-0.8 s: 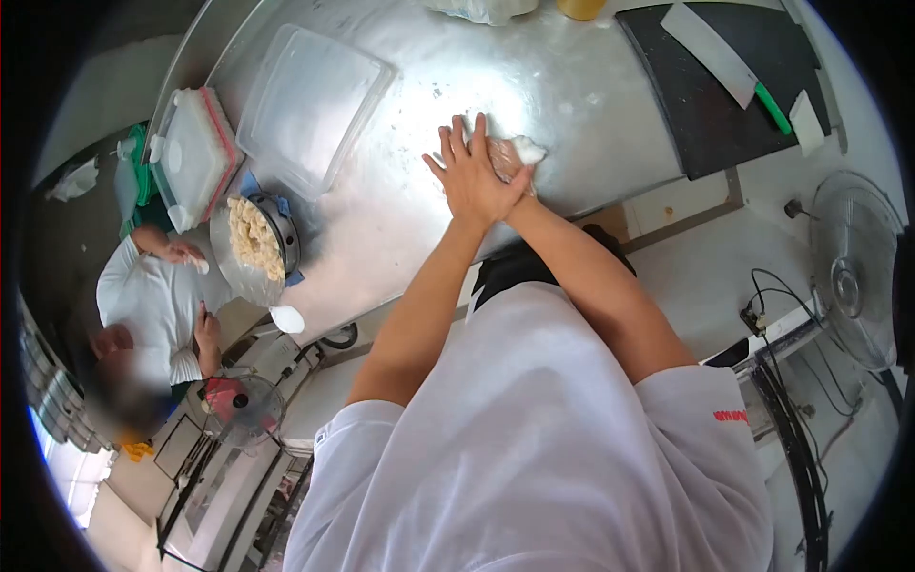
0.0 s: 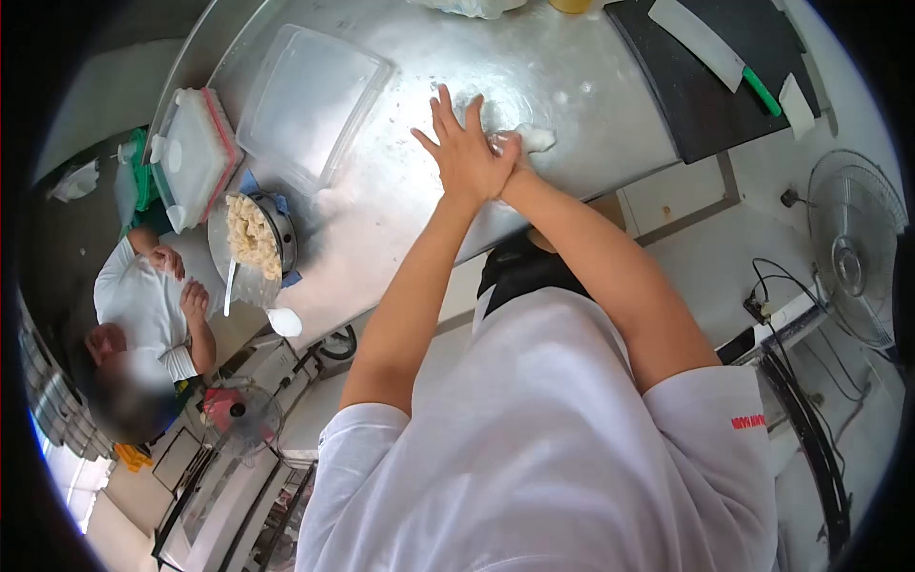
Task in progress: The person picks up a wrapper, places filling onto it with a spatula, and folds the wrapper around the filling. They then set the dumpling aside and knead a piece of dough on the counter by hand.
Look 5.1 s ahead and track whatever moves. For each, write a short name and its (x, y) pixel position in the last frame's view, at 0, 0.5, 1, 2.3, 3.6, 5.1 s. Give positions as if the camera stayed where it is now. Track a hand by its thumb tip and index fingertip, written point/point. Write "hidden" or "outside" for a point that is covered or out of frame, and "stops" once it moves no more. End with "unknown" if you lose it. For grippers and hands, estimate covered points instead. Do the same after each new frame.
small piece of white dough: (532, 140) (520, 131) (529, 135) hidden (499, 164) (485, 164)
left hand: (516, 134)/(473, 94) (513, 135)/(471, 85) (520, 153)/(479, 110) (513, 171)/(499, 134) (510, 177)/(480, 141) (510, 81)/(470, 36)
right hand: (465, 149)/(460, 130) (437, 143)/(434, 124) (462, 170)/(452, 152) (645, 255)/(649, 252) (471, 97)/(494, 64) (456, 65)/(428, 53)

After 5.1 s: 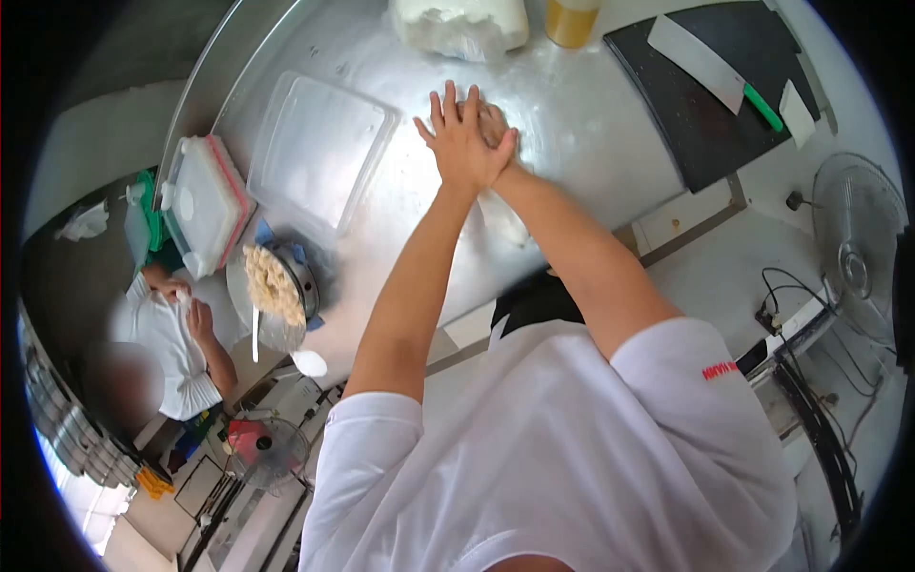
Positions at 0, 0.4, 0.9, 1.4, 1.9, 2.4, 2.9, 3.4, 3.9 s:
small piece of white dough: (499, 216) (529, 180) (517, 171) (528, 181) (516, 177) (523, 184) (521, 180) (523, 209) (505, 162)
left hand: (517, 130)/(474, 84) (545, 201)/(502, 144) (512, 153)/(477, 100) (538, 207)/(507, 150) (511, 173)/(477, 122) (523, 199)/(487, 146) (489, 175)/(468, 149) (533, 242)/(513, 205) (526, 235)/(517, 210)
right hand: (462, 116)/(433, 104) (455, 204)/(456, 168) (422, 164)/(429, 124) (448, 219)/(445, 174) (428, 197)/(429, 150) (440, 221)/(445, 185) (451, 223)/(457, 200) (603, 202)/(595, 192) (510, 121)/(496, 113)

